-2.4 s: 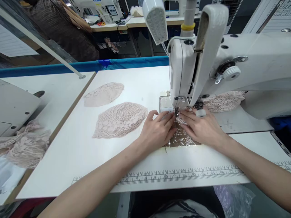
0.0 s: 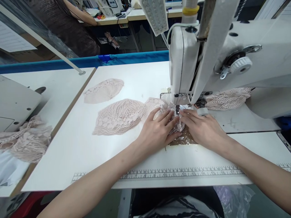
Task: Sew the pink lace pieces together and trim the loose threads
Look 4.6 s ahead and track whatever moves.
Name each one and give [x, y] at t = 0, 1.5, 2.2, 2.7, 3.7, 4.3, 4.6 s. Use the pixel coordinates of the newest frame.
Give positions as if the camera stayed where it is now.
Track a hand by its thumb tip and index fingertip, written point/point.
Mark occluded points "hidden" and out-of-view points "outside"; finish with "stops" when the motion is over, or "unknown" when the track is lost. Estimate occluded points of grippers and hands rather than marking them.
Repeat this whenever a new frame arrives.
pink lace piece: [166, 109] [170, 109] [166, 111] [165, 110] [163, 108] [162, 106] [162, 104]
left hand: [181, 133]/[180, 118] [180, 118]/[178, 115] [176, 129]/[181, 123] [175, 129]/[180, 122] [171, 125]/[178, 120] [171, 127]/[178, 121] [172, 124]/[176, 117]
right hand: [192, 123]/[181, 119] [185, 113]/[184, 113] [186, 126]/[184, 130] [186, 126]/[182, 127] [184, 123]/[181, 122] [183, 123]/[180, 121] [182, 121]/[180, 116]

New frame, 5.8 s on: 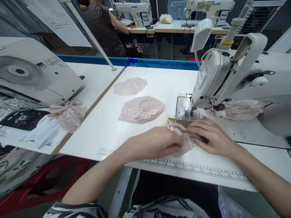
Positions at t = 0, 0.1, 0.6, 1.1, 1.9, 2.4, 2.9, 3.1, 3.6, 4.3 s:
pink lace piece: [183, 139] [182, 142] [174, 152] [146, 195] [128, 123] [140, 109] [139, 107] [138, 102] [139, 109] [142, 109]
left hand: [179, 148]/[176, 155] [178, 156]/[175, 164] [176, 132]/[174, 133] [143, 190]/[142, 190] [113, 113]/[110, 112] [123, 116]/[123, 116] [124, 112]/[122, 112] [122, 112]/[119, 111] [129, 122]/[128, 125] [134, 125]/[139, 114]
right hand: [194, 138]/[185, 131] [194, 140]/[186, 139] [189, 145]/[193, 138] [166, 181]/[162, 160] [149, 120]/[150, 121] [153, 120]/[149, 121] [155, 112]/[150, 112] [155, 110]/[150, 110] [159, 117]/[152, 118] [163, 117]/[155, 112]

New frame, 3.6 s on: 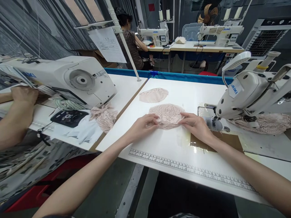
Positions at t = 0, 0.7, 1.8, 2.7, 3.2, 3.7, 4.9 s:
pink lace piece: hidden hidden [254, 118] [213, 157] [222, 149] [215, 149] [211, 150]
left hand: [160, 126]/[157, 128] [163, 128]/[165, 119] [221, 137]/[228, 134] [225, 139]/[215, 142] unknown
right hand: [184, 123]/[178, 124] [187, 123]/[180, 118] [271, 115]/[263, 114] [254, 178]/[248, 187] [226, 149]/[230, 144] [218, 135]/[218, 134] [223, 138]/[220, 138]

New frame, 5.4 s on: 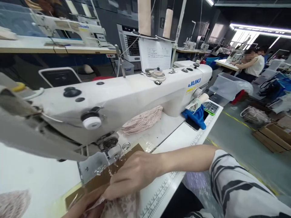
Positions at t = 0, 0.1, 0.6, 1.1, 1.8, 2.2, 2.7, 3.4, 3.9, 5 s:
pink lace piece: [121, 206] [120, 208] outside outside [118, 212] [119, 213] [118, 197] [120, 186] [122, 185] [112, 178]
right hand: [109, 183]/[107, 192] [107, 189]/[114, 193] [116, 210]/[126, 205] [119, 209]/[124, 211] [113, 174]/[118, 174] [115, 180]/[109, 168] [128, 165]/[115, 167] [129, 159]/[119, 154] [130, 157]/[120, 156] [129, 167]/[133, 175]

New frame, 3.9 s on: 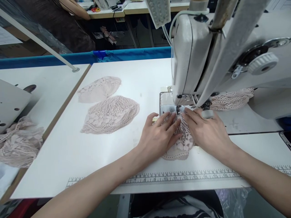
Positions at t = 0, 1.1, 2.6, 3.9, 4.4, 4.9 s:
pink lace piece: [181, 137] [179, 127] [180, 126] [179, 116] [177, 114] [180, 114]
left hand: [180, 132]/[181, 121] [169, 137]/[173, 142] [172, 137]/[182, 129] [179, 122]/[179, 124] [166, 117]/[173, 115] [177, 121]/[180, 115]
right hand: [195, 122]/[185, 116] [195, 129]/[195, 138] [198, 132]/[189, 135] [189, 118]/[182, 118] [189, 117]/[188, 120] [191, 113]/[190, 120]

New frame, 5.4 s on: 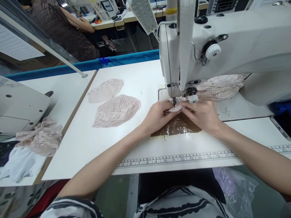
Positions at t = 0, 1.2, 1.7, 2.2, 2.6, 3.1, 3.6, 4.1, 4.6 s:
pink lace piece: [175, 105] [169, 105] [167, 103] [166, 103] [166, 100] [165, 99] [165, 98] [164, 98] [161, 100]
left hand: [179, 110]/[173, 116] [170, 121]/[177, 115] [171, 115]/[176, 109] [171, 122]/[178, 115] [171, 118]/[176, 112] [172, 118]/[174, 110] [173, 118]/[176, 108] [173, 118]/[175, 108] [166, 115]/[167, 107]
right hand: [184, 104]/[180, 106] [185, 113]/[182, 119] [181, 110]/[178, 111] [180, 114]/[179, 114] [180, 113]/[178, 112] [180, 113]/[177, 109] [181, 110]/[177, 106] [180, 110]/[177, 104] [184, 111]/[176, 113]

